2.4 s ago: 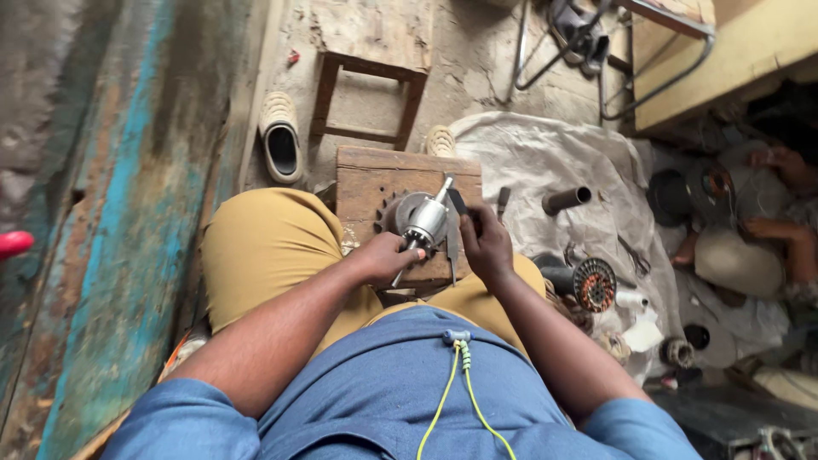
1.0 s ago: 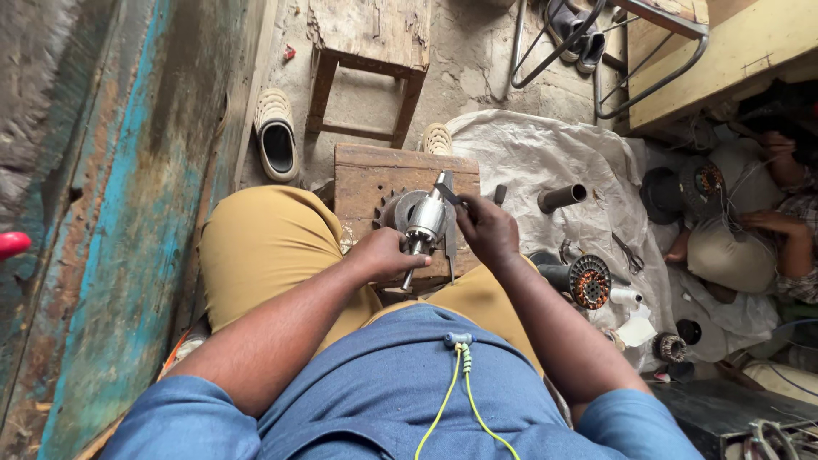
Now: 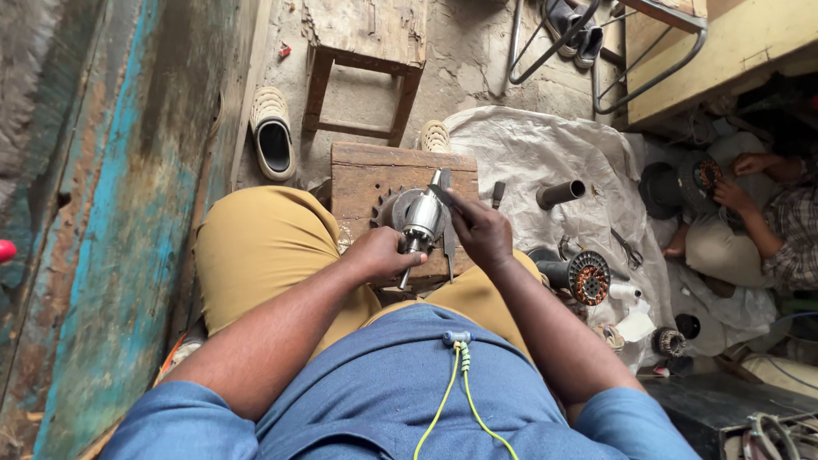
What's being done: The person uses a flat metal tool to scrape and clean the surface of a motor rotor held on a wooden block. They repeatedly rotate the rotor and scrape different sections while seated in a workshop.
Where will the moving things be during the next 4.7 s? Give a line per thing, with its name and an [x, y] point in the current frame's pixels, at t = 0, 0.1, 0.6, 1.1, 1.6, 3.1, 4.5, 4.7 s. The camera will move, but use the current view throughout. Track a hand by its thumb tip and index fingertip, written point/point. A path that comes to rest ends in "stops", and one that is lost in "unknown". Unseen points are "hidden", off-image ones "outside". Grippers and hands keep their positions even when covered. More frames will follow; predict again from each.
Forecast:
silver motor rotor with shaft: [423, 217] [423, 215] [421, 217] [423, 216] [425, 215] [451, 244] stops
flat metal file with red-black handle: [460, 216] [462, 216] [451, 230] [469, 213] [474, 211] [515, 311] [483, 324] [481, 328]
left hand: [426, 261]/[401, 264] [427, 258]/[404, 259] [424, 259]/[403, 261] [422, 258]/[403, 259] [421, 255]/[402, 261] [512, 312]/[501, 283] [458, 312]/[452, 305] [455, 310]/[447, 306]
right hand: [450, 216]/[446, 197] [450, 213]/[445, 193] [447, 223]/[441, 203] [462, 210]/[461, 193] [468, 202]/[470, 185] [521, 294]/[518, 274] [478, 342]/[473, 306] [479, 346]/[471, 312]

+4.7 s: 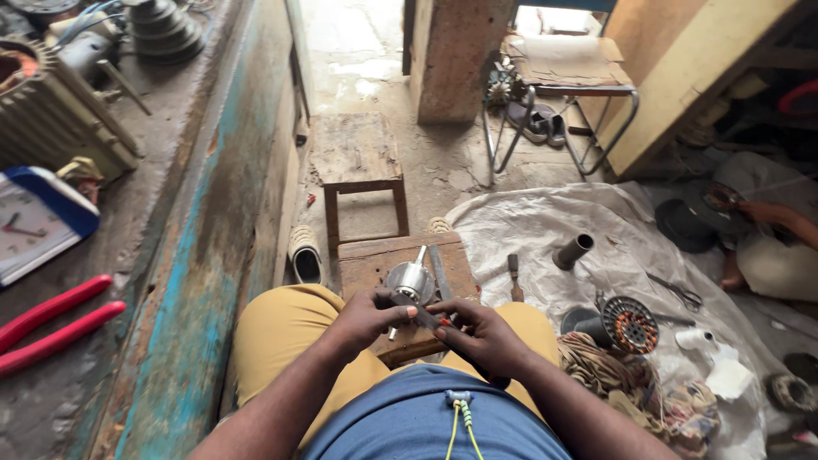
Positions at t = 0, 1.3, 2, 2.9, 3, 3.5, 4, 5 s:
flat metal file with red-black handle: [438, 323] [470, 304] [444, 302] [437, 309] [439, 310] [440, 309] [441, 313] [443, 278]
left hand: [412, 313]/[411, 315] [400, 294]/[407, 317] [405, 297]/[410, 311] [406, 299]/[405, 309] [405, 299]/[403, 308] [409, 303]/[405, 308] [412, 307]/[404, 306] [414, 310]/[403, 311]
right hand: [438, 334]/[427, 313] [468, 287]/[466, 269] [429, 306]/[423, 274] [424, 314]/[416, 279] [429, 317]/[422, 282] [426, 316]/[418, 277] [433, 321]/[421, 284] [432, 282]/[420, 251]

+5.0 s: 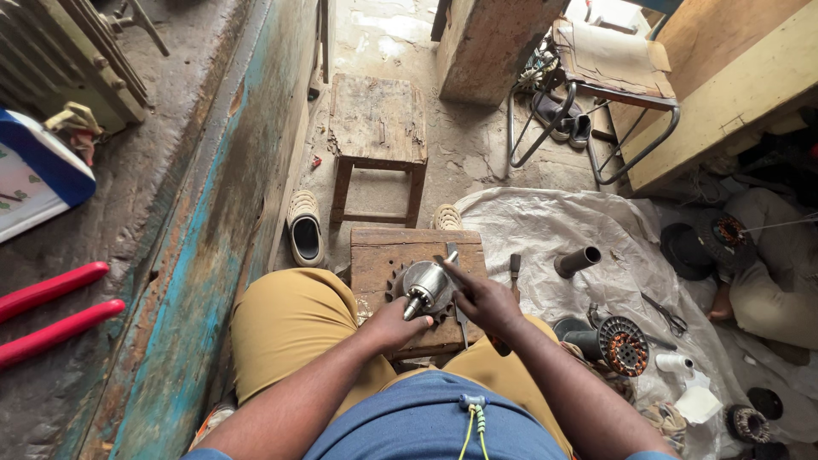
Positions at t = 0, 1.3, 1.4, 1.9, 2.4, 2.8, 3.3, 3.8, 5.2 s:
flat metal file with red-black handle: [468, 295] [465, 293] [464, 297] [459, 301] [463, 294] [452, 297] [462, 289] [459, 290] [447, 297]
left hand: [431, 323]/[416, 319] [423, 315]/[405, 309] [422, 314]/[405, 309] [422, 315]/[405, 308] [422, 308]/[405, 304] [420, 308]/[404, 304] [420, 308]/[407, 301] [420, 308]/[405, 302] [420, 307]/[411, 308]
right hand: [455, 297]/[447, 261] [454, 298]/[446, 261] [449, 299]/[445, 260] [451, 303]/[439, 271] [452, 295]/[443, 264] [447, 299]/[434, 268] [450, 295]/[442, 261] [448, 294]/[444, 257] [440, 299]/[429, 268]

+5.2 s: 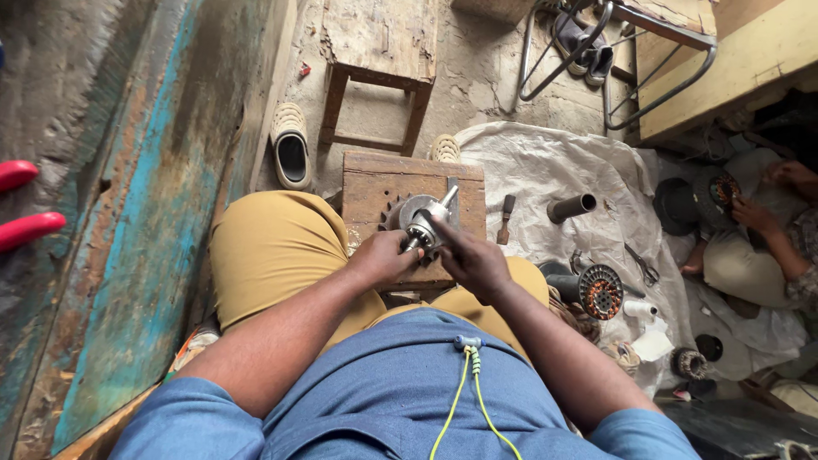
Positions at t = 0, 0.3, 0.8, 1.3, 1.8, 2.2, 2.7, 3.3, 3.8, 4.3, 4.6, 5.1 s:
silver motor rotor with shaft: [429, 222] [430, 224] [427, 223] [428, 222] [432, 225] [435, 224] [428, 224] [433, 222] [442, 225] [438, 230] [439, 229] [444, 235]
flat metal file with red-black handle: [452, 248] [468, 242] [456, 235] [471, 234] [457, 254] [482, 262] [447, 259] [455, 262] [501, 257] [517, 276] [494, 274] [471, 263]
left hand: [421, 255]/[410, 255] [422, 252]/[410, 252] [420, 254]/[408, 252] [420, 252]/[408, 253] [427, 258]/[407, 254] [431, 252]/[411, 248] [438, 256]/[438, 250] [443, 255]/[441, 247] [430, 216]/[424, 222] [419, 217]/[421, 223] [427, 238]/[413, 233] [436, 254]/[428, 263]
right hand: [444, 249]/[438, 215] [452, 244]/[453, 206] [446, 243]/[445, 201] [458, 239]/[458, 199] [447, 255]/[445, 218] [468, 259]/[477, 215] [434, 265]/[431, 220] [450, 279]/[439, 234] [493, 268]/[489, 231] [502, 285]/[508, 246] [481, 278]/[484, 233] [456, 268]/[452, 225]

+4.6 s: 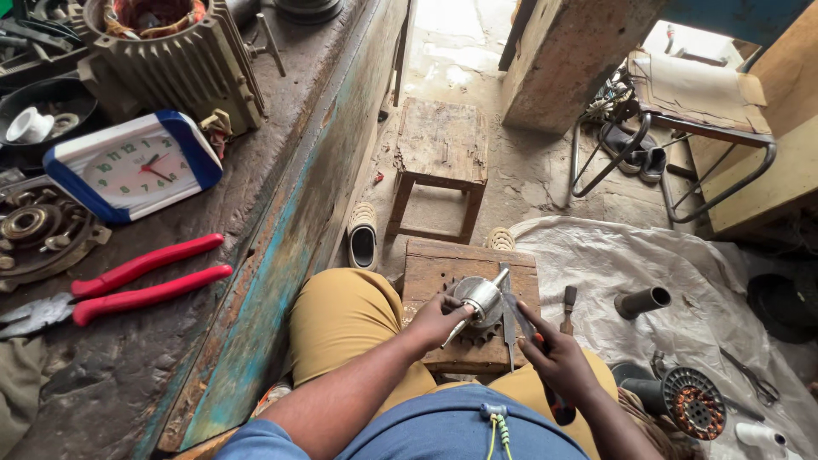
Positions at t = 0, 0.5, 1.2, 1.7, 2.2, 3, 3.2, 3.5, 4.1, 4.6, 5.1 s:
silver motor rotor with shaft: [482, 300] [487, 305] [487, 304] [483, 297] [486, 291] [485, 287] stops
flat metal file with red-black handle: [534, 341] [511, 330] [532, 334] [534, 326] [530, 308] [552, 311] [557, 310] [555, 312] stops
left hand: [470, 308]/[459, 304] [479, 322]/[472, 333] [475, 319]/[463, 318] [480, 322]/[468, 315] [487, 319]/[470, 313] [483, 313]/[468, 311] stops
right hand: [521, 345]/[522, 303] [497, 334]/[492, 294] [517, 336]/[521, 297] [521, 328]/[528, 291] [519, 315]/[522, 281] [542, 313]/[547, 281] [544, 311]/[551, 278] [539, 311]/[548, 277] [535, 309]/[546, 276] [541, 315]/[546, 282] [540, 319]/[544, 288]

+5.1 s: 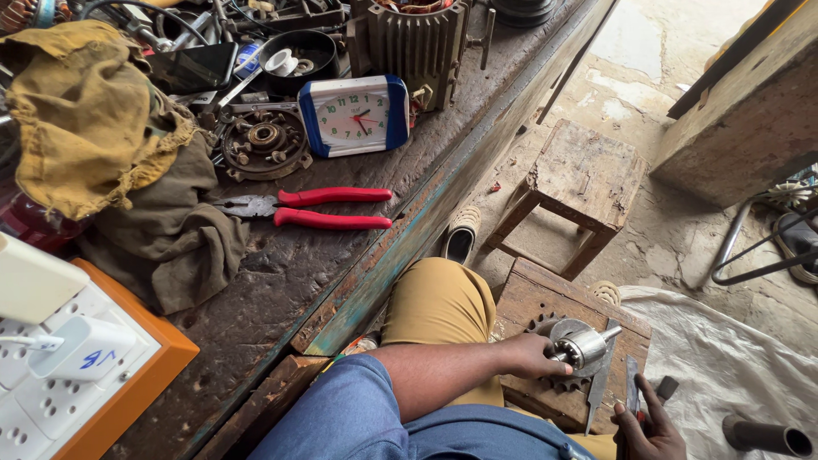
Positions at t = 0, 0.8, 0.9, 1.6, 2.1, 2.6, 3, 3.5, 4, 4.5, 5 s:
silver motor rotor with shaft: [583, 348] [582, 350] [583, 349] [578, 350] [572, 356] [577, 360] [567, 359] [569, 355] [559, 355] [565, 362] [567, 359]
flat metal file with red-black handle: [635, 410] [617, 413] [617, 412] [612, 413] [603, 424] [613, 435] [612, 441] [616, 452] outside [609, 436] [606, 429]
left hand: [570, 373]/[549, 358] [570, 375]/[547, 358] [569, 375]/[546, 358] [567, 375]/[545, 362] [559, 379]/[542, 369] [557, 382]/[542, 371] [547, 359]/[527, 364] [539, 352]/[515, 358] [531, 353]/[508, 357] [548, 373]/[528, 373] [552, 384]/[532, 369]
right hand: [620, 410]/[639, 380] [605, 413]/[626, 384] [605, 413]/[624, 383] [601, 413]/[620, 384] [589, 417]/[609, 388] [592, 429]/[619, 397] [595, 439]/[618, 407] [601, 448]/[628, 421] [606, 455]/[632, 429] [597, 437]/[616, 409] [594, 430]/[618, 406]

